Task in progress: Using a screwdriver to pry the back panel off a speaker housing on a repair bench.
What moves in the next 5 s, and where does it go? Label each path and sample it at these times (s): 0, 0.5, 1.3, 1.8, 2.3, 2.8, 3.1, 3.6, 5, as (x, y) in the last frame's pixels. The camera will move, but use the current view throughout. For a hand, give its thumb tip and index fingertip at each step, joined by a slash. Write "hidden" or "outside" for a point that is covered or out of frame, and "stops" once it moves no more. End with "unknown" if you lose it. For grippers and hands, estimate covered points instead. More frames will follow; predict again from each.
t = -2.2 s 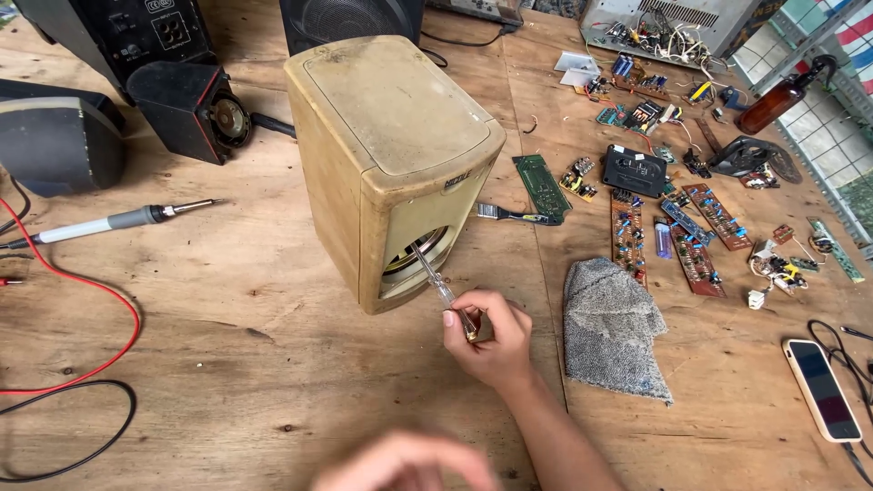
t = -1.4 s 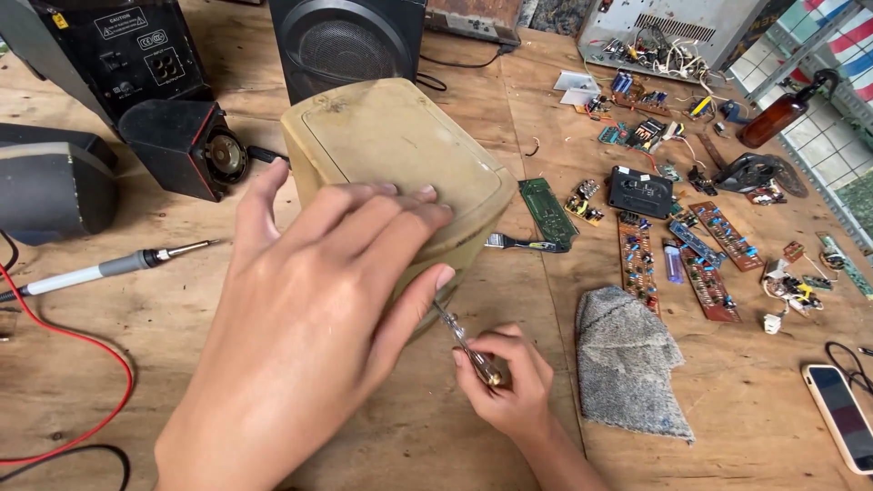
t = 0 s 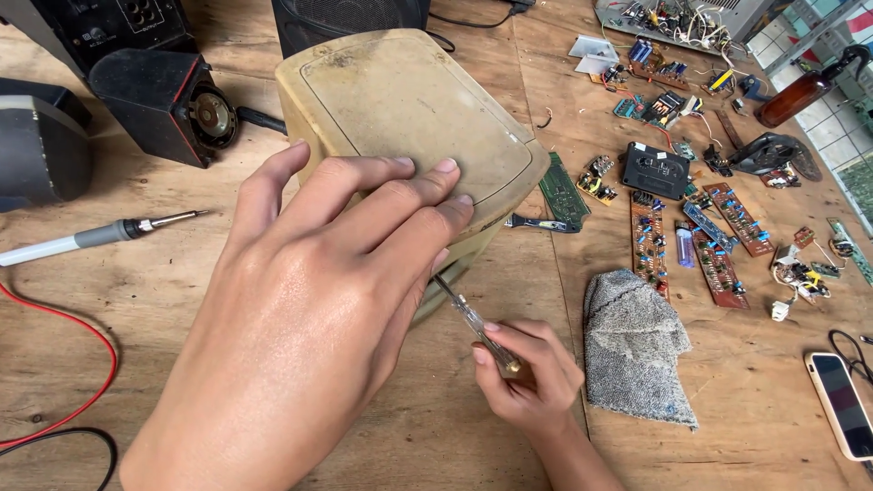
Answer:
beige speaker housing: (409, 161) (408, 160) (412, 163) (398, 154) (392, 158) (396, 154) (399, 155) (397, 160) (420, 145)
clear-handled tester screwdriver: (476, 322) (483, 330) (482, 327) (482, 347) (477, 318) (473, 317) (475, 323) (482, 329) (478, 343)
left hand: (427, 254)/(461, 212) (448, 257)/(462, 214) (423, 249)/(451, 207) (466, 252)/(484, 195) (478, 250)/(496, 193) (443, 256)/(459, 195) (442, 252)/(457, 193) (453, 251)/(474, 190) (456, 222)/(440, 218)
right hand: (481, 345)/(492, 328) (484, 350)/(498, 336) (488, 345)/(502, 333) (494, 362)/(502, 352) (475, 338)/(490, 329) (472, 338)/(488, 328) (476, 343)/(491, 335) (479, 350)/(496, 343) (481, 327)/(494, 325)

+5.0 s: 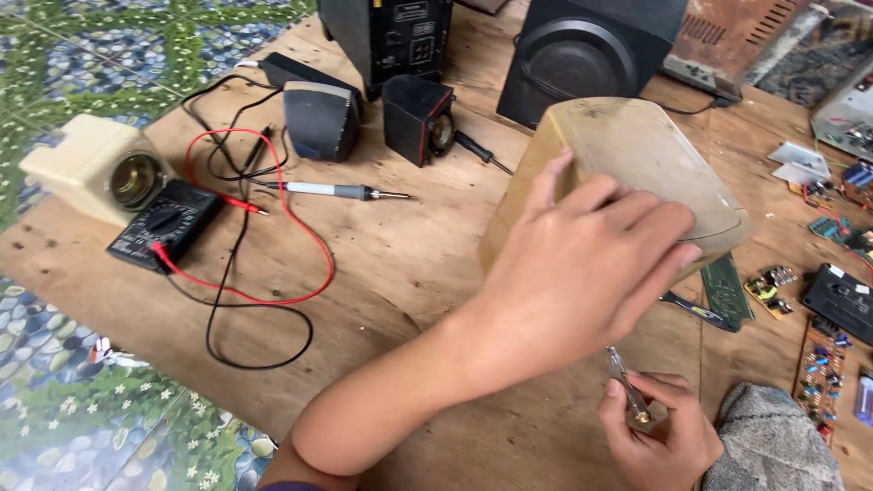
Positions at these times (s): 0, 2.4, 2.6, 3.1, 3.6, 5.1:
beige speaker housing: (621, 198) (615, 212) (611, 208) (605, 198) (602, 195) (617, 209)
clear-handled tester screwdriver: (625, 378) (611, 342) (602, 341) (602, 341) (602, 341) (602, 390)
gray cloth rag: (775, 447) (775, 447) (775, 447) outside outside outside
left hand: (690, 254)/(664, 251) (618, 247)/(645, 220) (626, 252)/(654, 220) (647, 251)/(671, 233) (642, 252)/(666, 232) (691, 303)/(715, 260)
right hand: (617, 374)/(632, 376) (560, 364)/(581, 335) (682, 360)/(691, 350) outside outside (583, 388)/(587, 382)

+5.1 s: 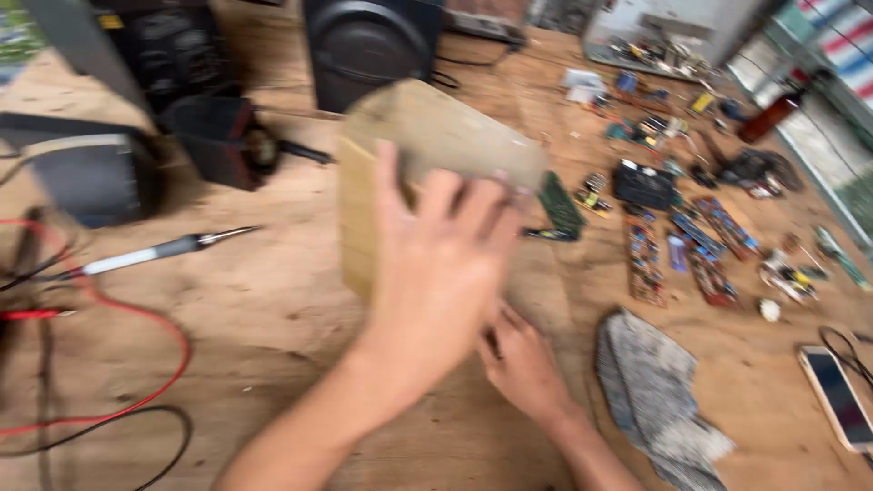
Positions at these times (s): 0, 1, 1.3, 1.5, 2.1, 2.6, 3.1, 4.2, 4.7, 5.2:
beige speaker housing: (434, 184) (431, 215) (431, 215) (431, 215) (431, 215) (420, 206) (413, 197) (422, 190) (408, 184) (423, 184)
clear-handled tester screwdriver: (490, 337) (485, 320) (489, 309) (494, 304) (485, 301) (515, 301) (554, 284) (535, 273) stops
black-handled screwdriver: (311, 153) hidden hidden hidden (298, 189) (548, 215) hidden (534, 255) (499, 279) (497, 283)
left hand: (512, 248)/(516, 205) (316, 139)/(327, 120) (319, 158)/(327, 136) (315, 161)/(319, 157) (269, 199)/(279, 186) (560, 236)/(547, 218) (547, 242)/(529, 229) (559, 243)/(523, 156) (529, 239)/(509, 156) (560, 234)/(514, 154)
right hand: (481, 337)/(483, 330) (479, 326)/(488, 325) (481, 324)/(486, 322) (489, 316)/(491, 307) (486, 313)/(481, 295) (522, 309)/(515, 308) (565, 301)/(566, 291) (561, 274)/(559, 260) (530, 292)/(524, 278) (528, 295)/(524, 279)

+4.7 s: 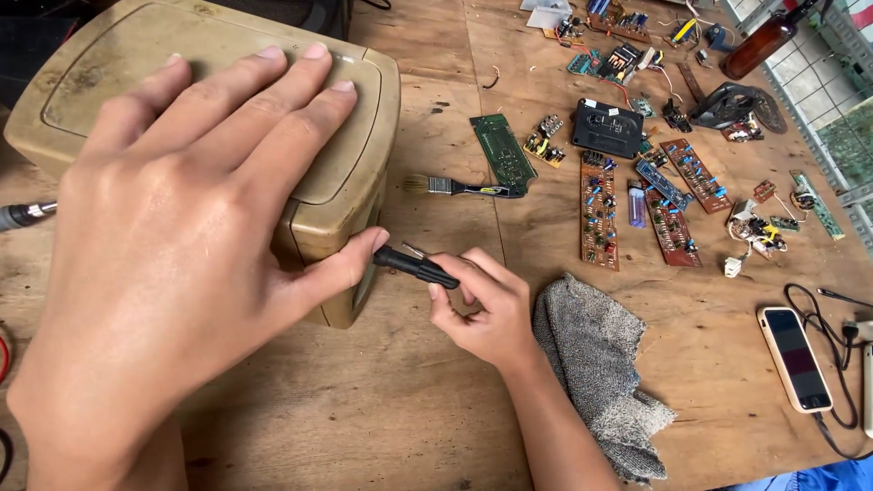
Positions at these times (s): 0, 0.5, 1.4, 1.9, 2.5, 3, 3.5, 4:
beige speaker housing: (225, 143) (228, 144) (249, 140) (249, 140) (238, 138) (226, 136) stops
black-handled screwdriver: (405, 263) (402, 268) (381, 268) (378, 277) (385, 280) (388, 284) (387, 284) (390, 277)
left hand: (380, 225)/(337, 98) (377, 228)/(336, 93) (338, 177)/(318, 113) (367, 206)/(306, 113) (266, 276)/(299, 110) (204, 300)/(299, 103) (244, 276)/(294, 104) (261, 275)/(300, 106)
right hand: (436, 281)/(429, 264) (434, 284)/(428, 265) (412, 293)/(414, 276) (402, 301)/(409, 290) (407, 307)/(419, 297) (409, 312)/(425, 303) (409, 315)/(431, 310) (418, 304)/(429, 293)

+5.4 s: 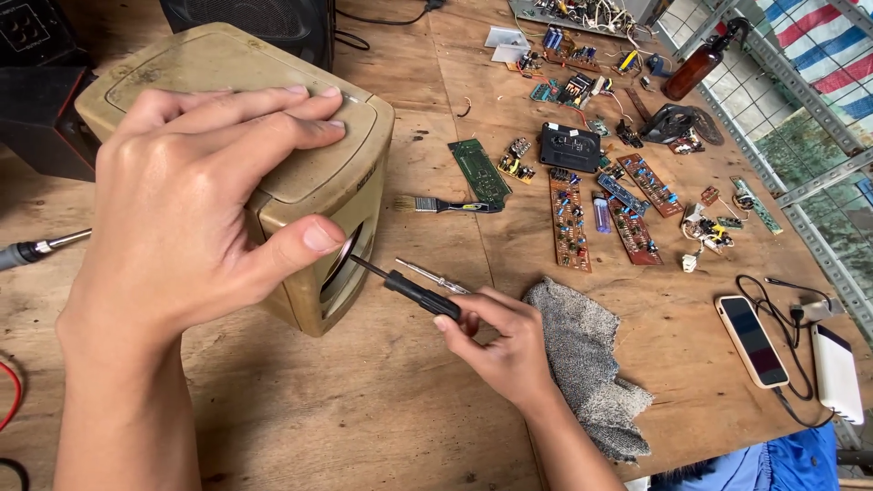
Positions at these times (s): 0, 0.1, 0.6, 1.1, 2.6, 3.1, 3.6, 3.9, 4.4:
black-handled screwdriver: (406, 288) (392, 281) (378, 272) (364, 277) (366, 282) (358, 278) (366, 268) (363, 266) (366, 278)
left hand: (342, 231)/(326, 144) (342, 231)/(326, 142) (346, 231)/(326, 142) (346, 228)/(326, 143) (377, 258)/(321, 140) (362, 238)/(319, 141) (358, 232)/(323, 146) (356, 233)/(321, 144) (345, 232)/(325, 149)
right hand: (440, 320)/(440, 305) (428, 311)/(430, 295) (423, 303)/(425, 288) (387, 295)/(388, 271) (397, 303)/(402, 286) (402, 293)/(407, 291) (413, 293)/(421, 280) (421, 286)/(427, 269) (432, 295)/(434, 279)

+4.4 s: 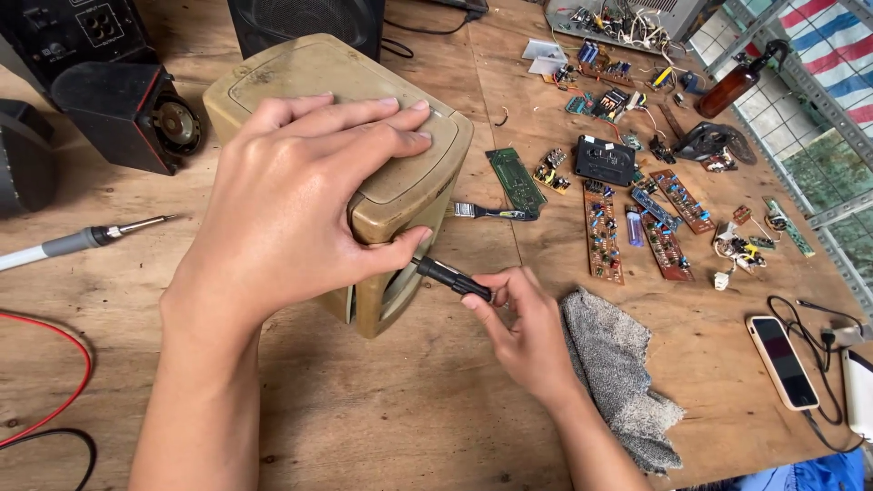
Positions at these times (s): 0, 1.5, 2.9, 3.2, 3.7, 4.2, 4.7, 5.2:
clear-handled tester screwdriver: (484, 269) (484, 269) (439, 274) (445, 271) (444, 271) (473, 279) (470, 268) (466, 280)
black-handled screwdriver: (445, 276) (519, 279) (499, 262) stops
left hand: (424, 232)/(415, 154) (430, 221)/(416, 149) (401, 223)/(414, 149) (399, 226)/(416, 149) (397, 224)/(416, 150) (404, 225)/(425, 147) (411, 216)/(418, 152) (419, 213)/(418, 152)
right hand: (477, 296)/(481, 281) (531, 303)/(546, 296) (443, 290)/(451, 282) (440, 285)/(448, 271) (437, 277)/(450, 273) (495, 292)/(498, 280) (470, 307)/(466, 293) (485, 318)/(477, 294)

